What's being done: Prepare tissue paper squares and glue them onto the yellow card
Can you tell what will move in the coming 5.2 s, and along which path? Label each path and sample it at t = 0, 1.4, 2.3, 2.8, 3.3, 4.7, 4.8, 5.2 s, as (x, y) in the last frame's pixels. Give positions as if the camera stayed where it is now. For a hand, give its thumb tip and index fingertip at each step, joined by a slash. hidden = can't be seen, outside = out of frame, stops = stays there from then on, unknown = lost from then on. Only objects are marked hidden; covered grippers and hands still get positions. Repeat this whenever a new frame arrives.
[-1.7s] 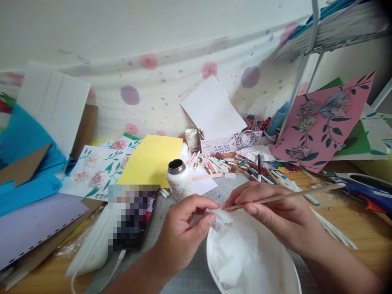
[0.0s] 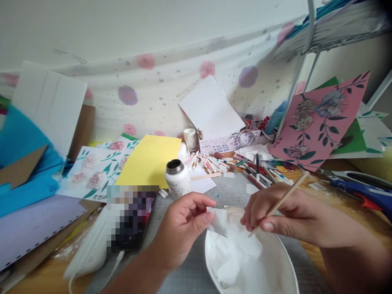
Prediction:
thin wooden stick: (278, 205) (280, 195) (278, 200) (279, 200) (296, 174) (299, 172) (290, 183) (277, 199)
small stack of white tissue squares: (217, 220) (217, 218) (215, 218) (213, 216) (211, 211) (214, 211) stops
left hand: (215, 213)/(214, 206) (213, 213)/(212, 211) (209, 216)/(213, 223) (210, 213)/(209, 224) (205, 209)/(206, 219) (210, 213)/(209, 225) stops
right hand: (259, 228)/(253, 235) (252, 212)/(241, 216) (242, 213)/(229, 219) (239, 213)/(229, 219) (260, 185)/(250, 192) (260, 186)/(251, 195) (262, 201)/(254, 210) (247, 217)/(236, 218)

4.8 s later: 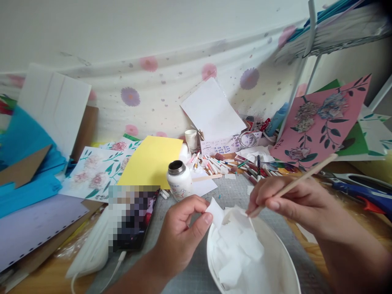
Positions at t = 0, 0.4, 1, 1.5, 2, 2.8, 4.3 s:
thin wooden stick: (292, 185) (279, 201) (287, 182) (283, 197) (259, 204) (276, 188) (273, 199)
small stack of white tissue squares: (215, 212) (217, 214) (222, 209) hidden hidden hidden hidden
left hand: (212, 213)/(212, 225) (214, 214)/(212, 227) (213, 218)/(211, 230) (226, 241)/(233, 235) (199, 203)/(207, 202) (212, 202)/(213, 206) (209, 202)/(201, 201)
right hand: (264, 203)/(256, 212) (249, 218)/(238, 220) (254, 192)/(243, 199) (266, 216)/(259, 223) (245, 224)/(255, 232) (261, 195)/(244, 202) (255, 210)/(239, 212)

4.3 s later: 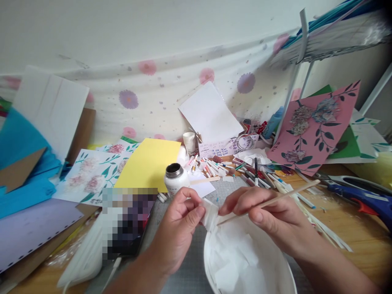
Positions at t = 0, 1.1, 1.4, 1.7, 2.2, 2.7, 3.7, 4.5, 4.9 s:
thin wooden stick: (268, 203) (262, 197) (258, 204) (260, 203) (270, 200) (271, 202) (267, 205) (270, 200) (268, 200)
left hand: (206, 205)/(198, 205) (202, 202)/(208, 201) (220, 225)/(211, 205) (214, 212)/(210, 204) (210, 211)/(211, 202) (211, 217)/(213, 203) (208, 214)/(210, 215) (210, 208)/(208, 214) (208, 207)/(206, 215)
right hand: (251, 214)/(235, 216) (242, 207)/(231, 215) (238, 217)/(228, 223) (242, 213)/(230, 220) (251, 211)/(234, 211) (248, 216)/(232, 212) (243, 218)/(228, 218) (246, 212)/(231, 211) (246, 212)/(232, 210)

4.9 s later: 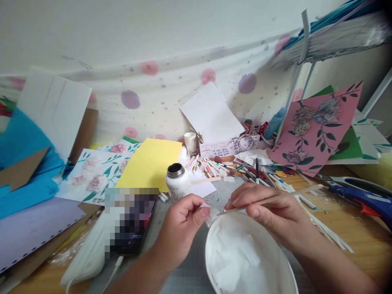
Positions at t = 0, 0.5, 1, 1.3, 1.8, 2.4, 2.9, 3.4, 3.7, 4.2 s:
thin wooden stick: (269, 200) (275, 201) (277, 205) (278, 211) (278, 212) (277, 214) (275, 207) (274, 208) (286, 190) (284, 193)
small folded white tissue piece: (211, 214) (214, 219) (215, 221) (214, 221) (215, 223) (215, 225) (220, 225) (219, 228) (224, 214) (229, 219)
left hand: (210, 206)/(208, 214) (215, 217)/(213, 216) (216, 219)/(215, 218) (217, 221)/(219, 220) (220, 223)/(220, 223) (221, 225)/(217, 219) (217, 225)/(206, 215) (211, 222)/(209, 232) (209, 224)/(206, 232) (224, 242)/(223, 239)
right hand: (248, 212)/(234, 209) (253, 211)/(237, 209) (251, 215)/(236, 213) (250, 225)/(234, 219) (248, 225)/(233, 219) (247, 228)/(230, 222) (249, 220)/(235, 231) (245, 221)/(231, 229) (259, 199)/(248, 205) (261, 204)/(249, 216)

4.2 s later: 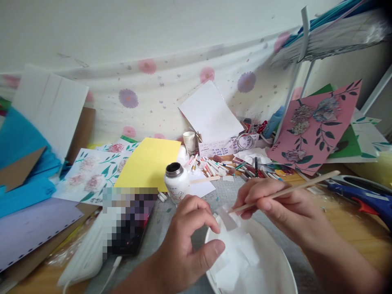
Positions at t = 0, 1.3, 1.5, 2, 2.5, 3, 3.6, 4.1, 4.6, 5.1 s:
thin wooden stick: (284, 192) (282, 195) (299, 176) (274, 207) (279, 206) (280, 208) (286, 211) (285, 212) stops
small folded white tissue piece: (227, 219) (223, 221) (239, 201) (219, 228) (218, 232) (218, 233) (220, 236) stops
left hand: (222, 241)/(222, 239) (218, 233)/(215, 239) (220, 249)/(213, 252) (223, 227)/(213, 227) (221, 226)/(218, 232) (220, 228)/(219, 234) (224, 231)/(219, 235) (222, 233)/(216, 239) stops
right hand: (260, 203)/(248, 215) (255, 206)/(244, 216) (276, 185)/(266, 185) (248, 222)/(234, 231) (256, 220)/(240, 221) (256, 222)/(241, 228) (256, 224)/(238, 229) (255, 226)/(238, 232) (252, 226)/(235, 231) (253, 229)/(234, 232)

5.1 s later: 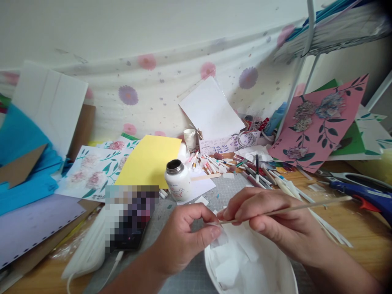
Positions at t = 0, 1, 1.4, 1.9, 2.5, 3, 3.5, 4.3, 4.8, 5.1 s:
small folded white tissue piece: (219, 234) (219, 233) (218, 233) (219, 234) (219, 234) (218, 234) (218, 234) (221, 233) (223, 231) (223, 225)
left hand: (222, 230)/(216, 235) (221, 229)/(215, 235) (220, 229)/(215, 232) (219, 230)/(213, 236) (220, 230)/(214, 234) (219, 231)/(215, 236) (221, 230)/(216, 234) (221, 230)/(213, 237) (219, 228)/(216, 226) (208, 222)/(219, 232)

